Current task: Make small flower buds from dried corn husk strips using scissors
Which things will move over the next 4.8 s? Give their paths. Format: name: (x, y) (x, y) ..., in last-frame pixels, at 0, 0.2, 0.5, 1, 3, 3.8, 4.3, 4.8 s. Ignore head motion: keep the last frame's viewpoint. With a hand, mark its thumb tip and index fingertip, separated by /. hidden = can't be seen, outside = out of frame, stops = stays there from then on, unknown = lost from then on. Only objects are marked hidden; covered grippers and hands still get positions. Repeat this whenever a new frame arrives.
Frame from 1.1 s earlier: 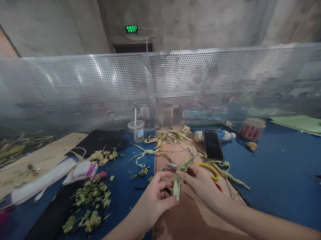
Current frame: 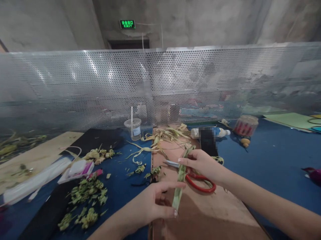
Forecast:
pale green corn husk strips: (181, 180) (180, 180) (181, 180) (178, 177) (136, 146) (139, 149) stops
red and yellow handled scissors: (192, 174) (192, 174) (192, 174) (192, 174) (172, 190) (167, 195) stops
left hand: (178, 217)/(184, 188) (178, 216)/(183, 186) (180, 209)/(185, 187) (178, 198)/(181, 186) (143, 160)/(142, 150) (145, 163)/(145, 152) stops
right hand: (179, 160)/(180, 167) (178, 159)/(180, 166) (178, 161)/(181, 167) (179, 156)/(183, 165) (178, 195)/(179, 194) (176, 211)/(173, 197) (178, 215)/(174, 193) (174, 205)/(174, 196)

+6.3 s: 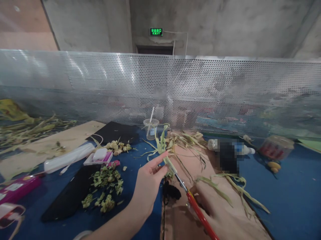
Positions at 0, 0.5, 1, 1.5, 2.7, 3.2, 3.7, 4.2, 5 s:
pale green corn husk strips: (162, 149) (162, 149) (156, 146) (171, 159) (192, 176) (191, 151) (192, 147) (185, 143) (188, 176)
red and yellow handled scissors: (192, 199) (192, 197) (198, 189) (208, 183) (222, 188) stops
left hand: (168, 166)/(167, 153) (169, 167)/(166, 152) (162, 158)/(158, 146) (175, 174)/(176, 162) (178, 178)/(171, 185) (152, 152)/(146, 162) (141, 147)/(138, 154) (171, 164)/(175, 171) (187, 183)/(187, 200)
right hand: (193, 200)/(193, 208) (192, 199)/(194, 206) (199, 193)/(201, 195) (212, 186)/(210, 182) (209, 175)/(219, 180) (237, 151)/(248, 157) (258, 148)/(268, 151) (204, 170)/(205, 175) (189, 189)/(187, 201)

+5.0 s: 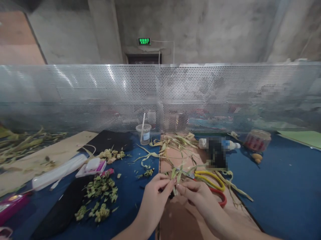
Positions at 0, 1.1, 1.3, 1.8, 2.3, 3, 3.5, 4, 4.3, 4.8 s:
pale green corn husk strips: (177, 175) (179, 180) (181, 180) (184, 176) (183, 187) (197, 204) (188, 204) (193, 193) (178, 191) (177, 186)
left hand: (176, 181)/(177, 197) (179, 191)/(183, 193) (183, 188)/(188, 189) (187, 181)/(190, 189) (184, 193)/(185, 205) (204, 225)/(203, 218) (215, 215)/(209, 209) (206, 189)/(197, 207) (193, 182)/(184, 199) (189, 181)/(181, 196)
right hand: (177, 186)/(177, 198) (175, 191)/(177, 204) (176, 192)/(179, 207) (180, 198)/(177, 183) (180, 164)/(180, 177) (195, 153)/(208, 177) (181, 159)/(194, 182) (192, 146)/(201, 165) (241, 116)/(243, 132) unknown

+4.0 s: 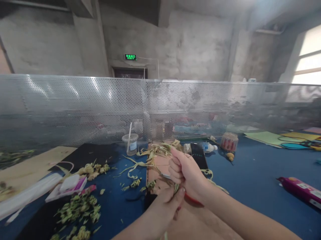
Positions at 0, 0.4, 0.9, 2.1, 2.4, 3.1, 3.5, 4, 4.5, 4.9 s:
pale green corn husk strips: (176, 189) (163, 191) (162, 187) (166, 187) (175, 197) (194, 202) (197, 198) (195, 200) (192, 199) (182, 217)
red and yellow handled scissors: (188, 190) (188, 190) hidden (222, 208) (231, 211) (224, 184) (226, 181) (228, 181) (224, 174) (217, 173)
left hand: (186, 184)/(180, 203) (175, 180)/(169, 199) (172, 179)/(166, 196) (179, 179)/(176, 193) (185, 180)/(185, 200) (200, 203)/(199, 224) (196, 202)/(201, 217) (195, 200)/(197, 221) (191, 201)/(192, 213) (207, 201)/(205, 197)
right hand: (173, 148)/(181, 164) (207, 121)/(209, 133) unknown

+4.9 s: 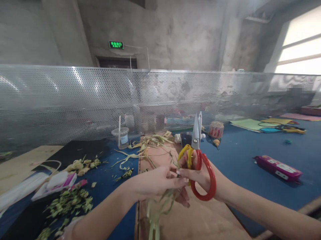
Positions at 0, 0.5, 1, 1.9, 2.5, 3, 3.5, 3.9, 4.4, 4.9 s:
pale green corn husk strips: (167, 197) (182, 171) (174, 169) (201, 201) outside outside (141, 211) (138, 200) (140, 200) (143, 198)
red and yellow handled scissors: (196, 156) (204, 163) (218, 164) outside (255, 229) (260, 215) (187, 167) (177, 171) stops
left hand: (188, 181)/(188, 178) (185, 179)/(185, 185) (174, 170)/(172, 178) (203, 207)/(204, 220) outside (188, 208)/(187, 215) (158, 169)/(159, 177) (156, 166)/(157, 173) stops
right hand: (178, 171)/(183, 167) (186, 172)/(191, 170) (208, 170)/(209, 177) outside unknown

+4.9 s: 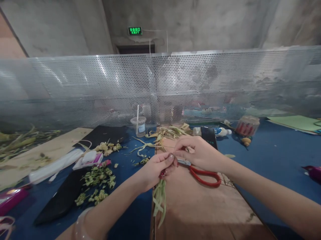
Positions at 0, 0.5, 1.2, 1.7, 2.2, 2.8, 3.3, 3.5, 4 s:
pale green corn husk strips: (160, 189) (159, 174) (169, 170) (173, 169) (174, 168) (157, 163) (153, 161) (154, 162) (156, 172)
left hand: (174, 157)/(175, 166) (159, 139)/(159, 147) (170, 136)/(170, 142) (174, 139)/(173, 145) (178, 156)/(181, 164) (158, 147)/(159, 159) (155, 148)/(157, 160) (158, 151)/(159, 163) (159, 153)/(160, 161)
right hand: (176, 152)/(175, 159) (164, 194)/(158, 185) (160, 181)/(163, 187) (162, 173)/(163, 187) (164, 170)/(162, 184) (159, 180)/(155, 196) (161, 181)/(162, 188) (160, 187)/(163, 196) (159, 188)/(161, 194)

